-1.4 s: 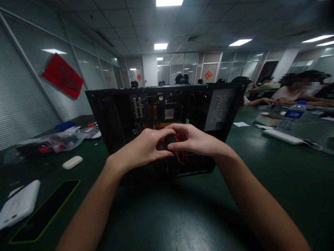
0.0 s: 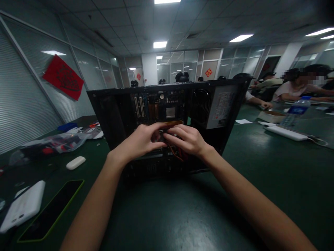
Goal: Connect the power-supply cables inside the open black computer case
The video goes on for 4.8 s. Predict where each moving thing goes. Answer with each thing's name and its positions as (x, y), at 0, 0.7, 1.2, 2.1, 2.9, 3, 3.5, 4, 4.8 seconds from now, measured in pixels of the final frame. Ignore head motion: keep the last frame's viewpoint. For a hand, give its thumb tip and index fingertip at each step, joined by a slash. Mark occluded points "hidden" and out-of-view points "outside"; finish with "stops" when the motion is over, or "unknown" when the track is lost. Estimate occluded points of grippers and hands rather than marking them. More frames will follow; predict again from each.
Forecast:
left hand: (166, 145)/(169, 127) (160, 136)/(162, 133) (167, 136)/(166, 136) (166, 137)/(165, 134) (166, 136)/(164, 138) (165, 136)/(164, 137) (165, 137)/(164, 137) (168, 136)/(166, 138) (168, 136)/(166, 138)
right hand: (169, 141)/(163, 139) (179, 137)/(177, 133) (177, 139)/(176, 136) (177, 140)/(175, 138) (173, 136)/(171, 135) (172, 135)/(170, 135) (174, 136)/(172, 135) stops

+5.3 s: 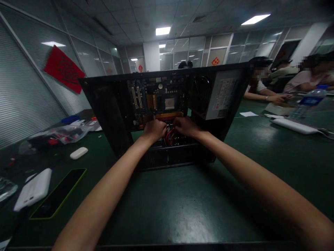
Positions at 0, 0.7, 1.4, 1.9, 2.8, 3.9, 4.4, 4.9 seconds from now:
multicolored power-supply cable bundle with black connector: (170, 135) (169, 135) (168, 136) (167, 139) (170, 138) (188, 114) (173, 112) (172, 133)
left hand: (166, 127)/(165, 129) (165, 127)/(166, 128) (167, 137)/(169, 136) (164, 133)/(166, 133) (165, 131)/(165, 133) (175, 126)/(177, 120) (159, 106)/(158, 114) (170, 117)/(173, 123)
right hand: (176, 127)/(173, 126) (176, 126)/(173, 126) (168, 134)/(163, 131) (168, 134)/(166, 135) (169, 128)/(172, 136) (207, 85)/(196, 108) (188, 99)/(183, 126) (171, 124)/(174, 133)

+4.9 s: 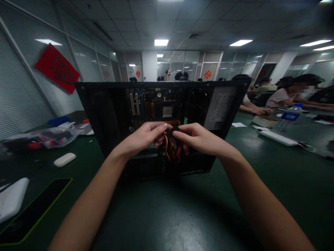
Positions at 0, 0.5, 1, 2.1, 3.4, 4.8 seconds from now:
multicolored power-supply cable bundle with black connector: (172, 143) (178, 141) (178, 143) (178, 144) (181, 140) (178, 145)
left hand: (171, 127)/(172, 132) (170, 136)/(176, 124) (174, 142)/(179, 121) (174, 142)/(177, 123) (173, 142)/(176, 123) (171, 147)/(174, 130)
right hand: (171, 135)/(173, 143) (175, 127)/(175, 136) (176, 128)/(172, 137) (171, 129)/(170, 139) (174, 140)/(172, 141) (171, 143)/(169, 144)

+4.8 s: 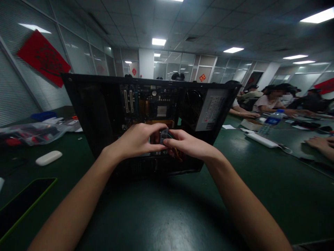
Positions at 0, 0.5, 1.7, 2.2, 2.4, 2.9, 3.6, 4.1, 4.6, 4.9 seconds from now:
multicolored power-supply cable bundle with black connector: (171, 144) (172, 143) (164, 142) (161, 144) (160, 143) (161, 144) (160, 144) (161, 144) (157, 142) (157, 142)
left hand: (164, 147)/(167, 130) (164, 146)/(167, 129) (154, 132)/(156, 128) (155, 137)/(157, 137) (155, 136)/(157, 136) (157, 136)/(156, 135) (155, 135)/(154, 135) stops
right hand: (163, 143)/(161, 144) (168, 128)/(165, 133) (172, 137)/(168, 135) (168, 141)/(165, 140) (168, 142)/(166, 140) (167, 143)/(166, 142) (168, 143)/(166, 142) (168, 140)/(167, 139) (164, 136)/(162, 135) (163, 135)/(163, 134)

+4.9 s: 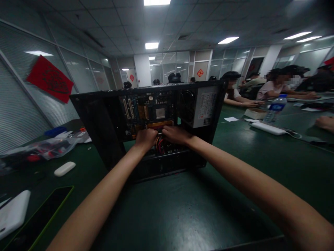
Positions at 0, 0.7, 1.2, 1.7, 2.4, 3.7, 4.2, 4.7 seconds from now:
multicolored power-supply cable bundle with black connector: (160, 143) (161, 143) (161, 143) (163, 143) (163, 143) (166, 147) (160, 147) (160, 150)
left hand: (157, 136)/(155, 138) (158, 136)/(156, 138) (158, 136)/(156, 138) (158, 136)/(157, 139) (158, 136)/(157, 138) (161, 142)/(162, 142) (152, 136)/(156, 136) (153, 138)/(156, 139)
right hand: (165, 136)/(164, 135) (165, 135)/(165, 134) (168, 136)/(165, 134) (167, 135)/(167, 135) (168, 135)/(168, 135) (163, 143)/(170, 151) (162, 151)/(165, 156) (165, 151)/(168, 153)

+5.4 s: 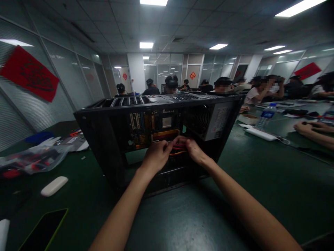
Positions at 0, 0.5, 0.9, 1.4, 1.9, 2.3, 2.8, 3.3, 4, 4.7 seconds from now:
multicolored power-supply cable bundle with black connector: (177, 149) (175, 153) (173, 154) (172, 153) (180, 156) (185, 161) (184, 159) (175, 164) (170, 160) (217, 155)
left hand: (172, 143)/(170, 152) (171, 146)/(168, 155) (171, 144)/(167, 152) (171, 144)/(166, 152) (178, 151)/(172, 153) (184, 156)/(176, 158) (183, 156)/(176, 159) (176, 153)/(171, 163) (173, 137)/(168, 155) (196, 172)/(183, 157)
right hand: (186, 139)/(175, 148) (172, 146)/(174, 156) (170, 159)/(179, 164) (169, 155)/(178, 164) (178, 156)/(181, 158) (181, 170)/(185, 161) (181, 168)/(182, 162) (171, 175)/(176, 162) (164, 170)/(167, 171) (221, 149)/(210, 170)

